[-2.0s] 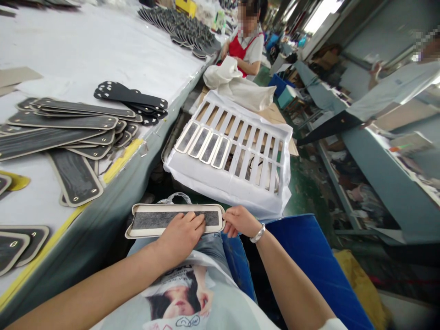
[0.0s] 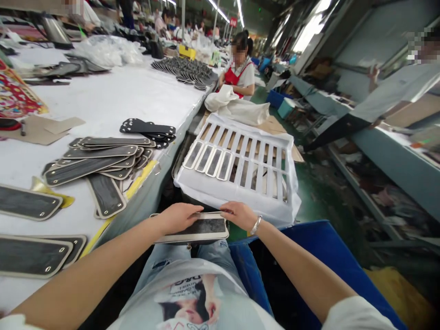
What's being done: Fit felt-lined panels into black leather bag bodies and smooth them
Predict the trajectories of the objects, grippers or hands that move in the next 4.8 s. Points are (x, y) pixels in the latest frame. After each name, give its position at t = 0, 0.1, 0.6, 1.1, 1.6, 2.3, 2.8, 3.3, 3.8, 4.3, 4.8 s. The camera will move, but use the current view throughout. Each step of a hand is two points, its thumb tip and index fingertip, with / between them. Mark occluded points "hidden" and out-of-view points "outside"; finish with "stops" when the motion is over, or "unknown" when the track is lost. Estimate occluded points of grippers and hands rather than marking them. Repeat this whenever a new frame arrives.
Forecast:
left hand: (194, 219)/(202, 213) (202, 217)/(209, 220) (206, 219)/(213, 219) (213, 228)/(216, 218) (203, 221)/(207, 220) (187, 216)/(193, 214) (185, 223)/(192, 220) (179, 220)/(186, 217) (162, 221)/(172, 218) (158, 220)/(167, 218) (151, 221)/(163, 219)
right hand: (222, 214)/(219, 213) (221, 215)/(220, 219) (223, 219)/(222, 223) (225, 227)/(223, 227) (216, 214)/(214, 220) (213, 215)/(207, 214) (206, 218)/(201, 217) (192, 218)/(189, 220) (186, 218)/(184, 223) (175, 217)/(172, 222) (159, 218)/(158, 222)

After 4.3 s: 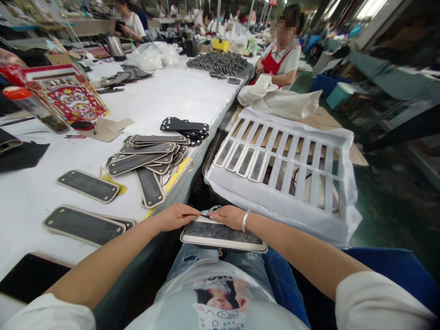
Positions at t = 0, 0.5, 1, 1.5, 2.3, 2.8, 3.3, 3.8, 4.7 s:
left hand: (194, 218)/(201, 217) (188, 218)/(198, 218) (195, 221)/(200, 214) (241, 253)/(244, 252) (243, 246)/(241, 251) (241, 243)/(242, 245) (234, 249)/(239, 239) (222, 245)/(220, 248) (203, 240)/(200, 242)
right hand: (210, 218)/(206, 222) (194, 216)/(193, 219) (241, 220)/(234, 218) (261, 255)/(257, 252) (264, 250)/(260, 249) (261, 246)/(262, 233) (252, 269)/(244, 249) (246, 270)/(239, 249) (219, 265)/(220, 243)

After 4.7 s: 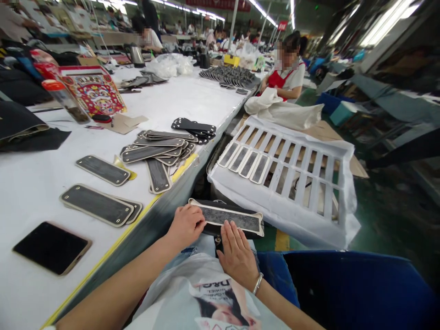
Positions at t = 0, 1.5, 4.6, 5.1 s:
yellow plastic smoothing tool: (126, 170) (126, 170) hidden (249, 221)
left hand: (206, 222)/(204, 225) (193, 220)/(190, 201) unknown
right hand: (219, 248)/(222, 227) (228, 253)/(233, 228) (233, 249)/(229, 228) (245, 210)/(236, 210)

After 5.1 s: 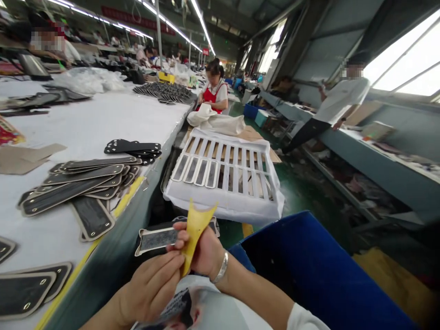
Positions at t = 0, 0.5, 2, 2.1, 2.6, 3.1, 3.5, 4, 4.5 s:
black leather bag with gray felt panel: (168, 238) (180, 234) (180, 236) (180, 237) (182, 238) (187, 237) (186, 237) (189, 235) (183, 235)
yellow plastic smoothing tool: (195, 231) hidden (224, 216) (225, 216) (227, 217) (229, 222) (238, 226) (253, 240) (244, 237)
left hand: (172, 287)/(182, 281) (206, 204)/(207, 208) (214, 201)/(221, 226) (213, 202)/(221, 226) (216, 210)/(214, 227) (219, 218)/(219, 226) (220, 218)/(221, 222) (220, 221)/(217, 220) (213, 240)/(214, 215)

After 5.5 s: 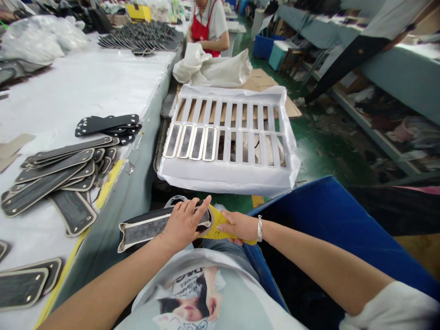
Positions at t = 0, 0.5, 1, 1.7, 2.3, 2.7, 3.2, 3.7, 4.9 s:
black leather bag with gray felt panel: (164, 227) (160, 227) (158, 232) (158, 229) (159, 230) (158, 232) (157, 229) (147, 234) (158, 227)
yellow plastic smoothing tool: (221, 226) (219, 226) (229, 232) (229, 192) (220, 182) (225, 187) (193, 203) (160, 220) (132, 212)
left hand: (201, 226)/(209, 198) (194, 225)/(208, 200) (194, 240)/(199, 203) (205, 226)/(199, 199) (206, 229)/(200, 200) (206, 233)/(200, 201) (203, 236)/(198, 202) (94, 227)/(125, 215) (110, 228)/(129, 221)
right hand: (217, 228)/(220, 225) (214, 228)/(217, 226) (220, 227)/(224, 231) (219, 185)/(216, 192) (209, 178)/(210, 186) (212, 183)/(212, 191) unknown

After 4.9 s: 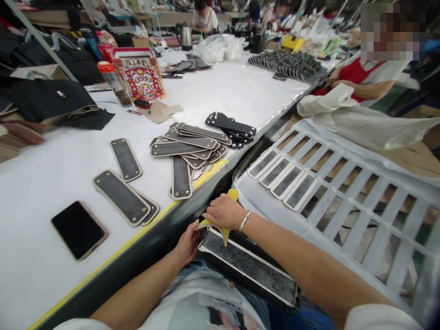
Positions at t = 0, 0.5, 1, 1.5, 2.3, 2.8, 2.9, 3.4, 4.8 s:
black leather bag with gray felt panel: (247, 266) (252, 266) (249, 269) (235, 268) (225, 259) (220, 265) (220, 265) (239, 276) (239, 248)
yellow plastic smoothing tool: (221, 220) (230, 231) (271, 250) (266, 272) (259, 282) (254, 288) (253, 301) (226, 311) (192, 254)
left hand: (200, 219)/(213, 224) (208, 227)/(215, 222) (216, 226)/(223, 227) (205, 230)/(212, 222) (208, 231)/(217, 225) (194, 227)/(198, 222) (184, 224)/(193, 218) (190, 225)/(207, 219) (199, 212)/(211, 218)
right hand: (203, 216)/(212, 216) (211, 222)/(220, 225) (257, 226)/(261, 235) (260, 245)/(257, 255) unknown

